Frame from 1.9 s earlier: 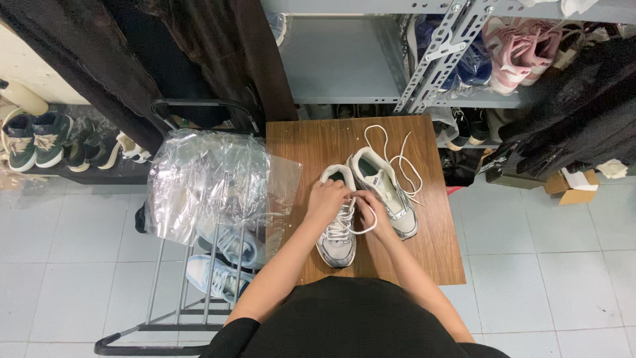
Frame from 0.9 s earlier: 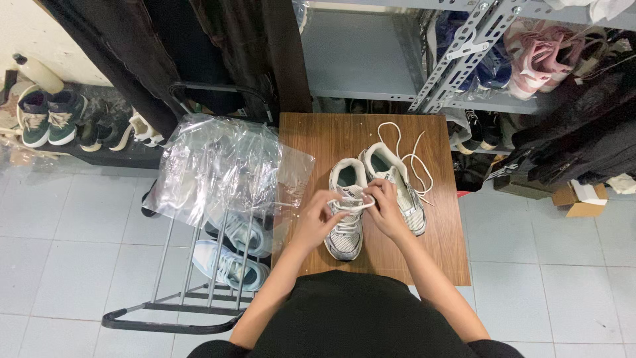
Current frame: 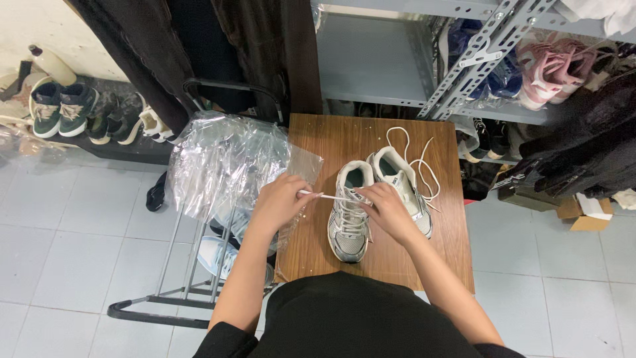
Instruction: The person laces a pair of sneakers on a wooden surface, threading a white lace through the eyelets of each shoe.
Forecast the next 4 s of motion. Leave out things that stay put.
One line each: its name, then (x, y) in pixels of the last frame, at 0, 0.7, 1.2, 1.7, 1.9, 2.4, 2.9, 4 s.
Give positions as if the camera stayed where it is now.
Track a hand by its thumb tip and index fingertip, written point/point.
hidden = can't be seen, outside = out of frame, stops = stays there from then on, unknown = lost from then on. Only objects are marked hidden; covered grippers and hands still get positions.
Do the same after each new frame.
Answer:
white shoelace: (343, 202) (344, 206) (340, 216) (336, 214) (336, 215) (336, 214) (339, 210) (353, 205)
left hand: (316, 197)/(307, 197) (323, 193)/(326, 182) (330, 197)/(331, 190) (332, 196)/(331, 194) (334, 196)/(332, 195) (337, 198)/(334, 197) (341, 195)/(342, 187) (349, 191)/(342, 191)
right hand: (361, 206)/(358, 191) (353, 221)/(347, 209) (339, 236)/(334, 221) (330, 239)/(326, 225) (330, 240)/(326, 228) (351, 209)/(347, 200) (350, 197)/(351, 193) (366, 174)/(368, 175)

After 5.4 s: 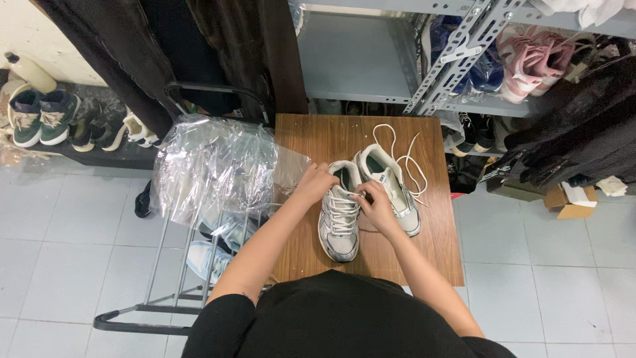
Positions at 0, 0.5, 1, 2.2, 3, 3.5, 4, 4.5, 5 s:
white and silver sneaker: (340, 213) (339, 212) (340, 212) (341, 218) (338, 217) (330, 198) (326, 190) (320, 168) (320, 164)
white and silver sneaker: (390, 189) (390, 189) (390, 189) (390, 189) (390, 189) (390, 189) (389, 188) (389, 188) (365, 181)
white shoelace: (343, 203) (343, 200) (348, 202) (342, 209) (340, 209) (330, 194) (326, 192) (319, 171) (320, 167)
left hand: (331, 186)/(333, 188) (345, 196)/(341, 189) (347, 199)/(344, 191) (337, 209)/(325, 181) (331, 196)/(330, 187) (338, 211)/(312, 178) (334, 234)/(306, 196) (332, 206)/(303, 178) (334, 205)/(304, 175)
right hand: (353, 197)/(358, 192) (353, 192)/(354, 188) (373, 188)/(372, 200) (342, 190)/(338, 187) (348, 196)/(345, 199) (335, 181)/(336, 176) (357, 198)/(367, 177) (388, 227)/(422, 205) (351, 220)/(383, 211)

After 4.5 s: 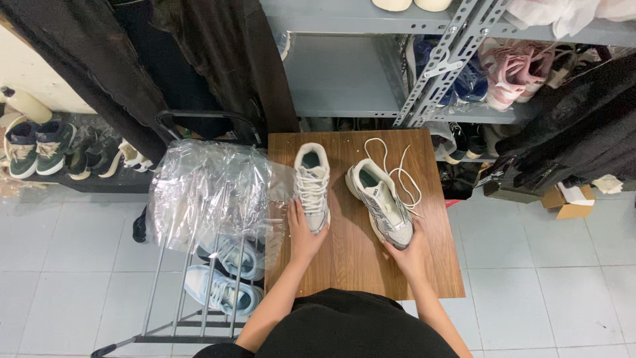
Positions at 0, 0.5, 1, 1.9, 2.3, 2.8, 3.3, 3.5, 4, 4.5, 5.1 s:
white and silver sneaker: (382, 203) (358, 197) (363, 201) (369, 197) (369, 197) (369, 197) (369, 197) (369, 197) (359, 198) stops
white shoelace: (399, 175) (399, 175) (400, 177) (440, 233) (375, 197) (329, 210) (320, 235) (315, 235) (318, 247) stops
left hand: (326, 224)/(296, 199) (328, 223)/(296, 196) (354, 241)/(348, 222) (428, 234)/(428, 203) (290, 193)/(298, 204) (257, 215)/(256, 217) (395, 231)/(392, 228) (374, 238)/(372, 240) (367, 231)/(362, 218) (366, 227)/(361, 205) (364, 230)/(365, 216)
right hand: (383, 242)/(415, 218) (347, 237)/(377, 225) (397, 215)/(406, 199) (442, 227)/(437, 227) (478, 214)/(480, 215) (475, 218)/(484, 218) (411, 226)/(407, 221) (408, 224)/(402, 215) (382, 224)/(383, 223) (376, 224)/(380, 220) (376, 224)/(379, 219)

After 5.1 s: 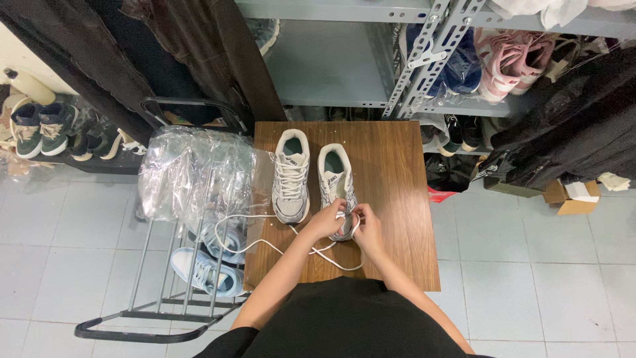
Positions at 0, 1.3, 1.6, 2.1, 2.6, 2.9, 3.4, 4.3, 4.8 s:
white and silver sneaker: (337, 191) (343, 190) (343, 192) (344, 192) (344, 190) (348, 194) (353, 203) stops
white shoelace: (293, 235) (298, 236) (300, 237) (301, 236) (316, 248) (324, 225) (326, 234) (330, 243) (333, 250)
left hand: (342, 220)/(345, 206) (342, 205)/(345, 194) (347, 207)/(346, 200) (349, 209)/(352, 205) (340, 187)/(340, 189) (293, 115)/(292, 117) (327, 205)/(312, 193) (328, 238)/(321, 238) (323, 236)/(322, 236)
right hand: (354, 215)/(357, 211) (355, 212)/(352, 202) (355, 213)/(354, 203) (356, 214)/(359, 202) (359, 228)/(356, 200) (364, 227)/(361, 199) (374, 171)/(370, 186) (416, 199)/(415, 196) (359, 234)/(372, 212)

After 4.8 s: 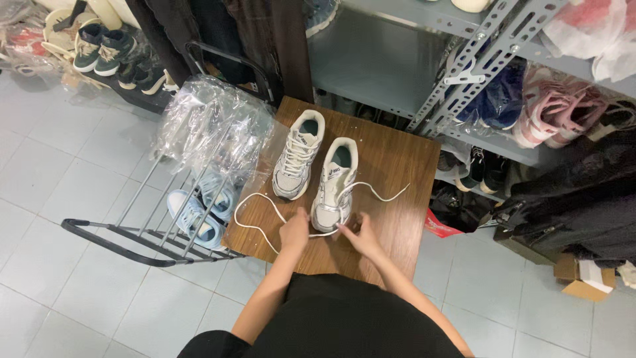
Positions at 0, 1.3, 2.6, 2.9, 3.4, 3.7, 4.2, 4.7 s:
white and silver sneaker: (335, 186) (335, 186) (340, 203) stops
white shoelace: (310, 234) (293, 239) (288, 239) (288, 239) (291, 239) stops
left hand: (305, 218)/(304, 217) (326, 227)/(327, 236) (321, 226)/(323, 233) (321, 228)/(322, 234) (323, 226)/(325, 232) (324, 223)/(327, 233) (331, 218)/(325, 231) (332, 216)/(328, 229)
right hand: (338, 225)/(359, 210) (338, 226)/(335, 213) (338, 223)/(339, 219) (335, 225)/(334, 220) (335, 223)/(334, 220) (334, 223)/(333, 221) (335, 220)/(339, 217) (336, 218)/(339, 215)

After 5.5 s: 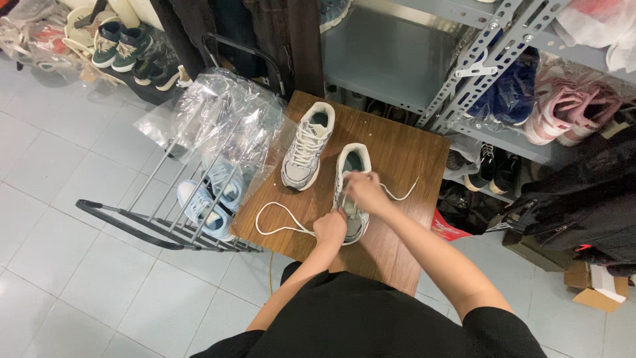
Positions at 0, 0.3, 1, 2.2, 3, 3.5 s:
white shoelace: (303, 230) (352, 198) (339, 215) (359, 210) (359, 211) (349, 203)
left hand: (341, 208)/(337, 221) (342, 207)/(336, 218) (332, 155)/(343, 161) (371, 189)/(377, 194) (371, 196)/(377, 199) (369, 171)/(370, 174)
right hand: (347, 193)/(347, 194) (405, 111)/(405, 113) (386, 181)/(371, 187) (386, 183)/(379, 178) (378, 180)/(375, 176) (391, 176)/(385, 169)

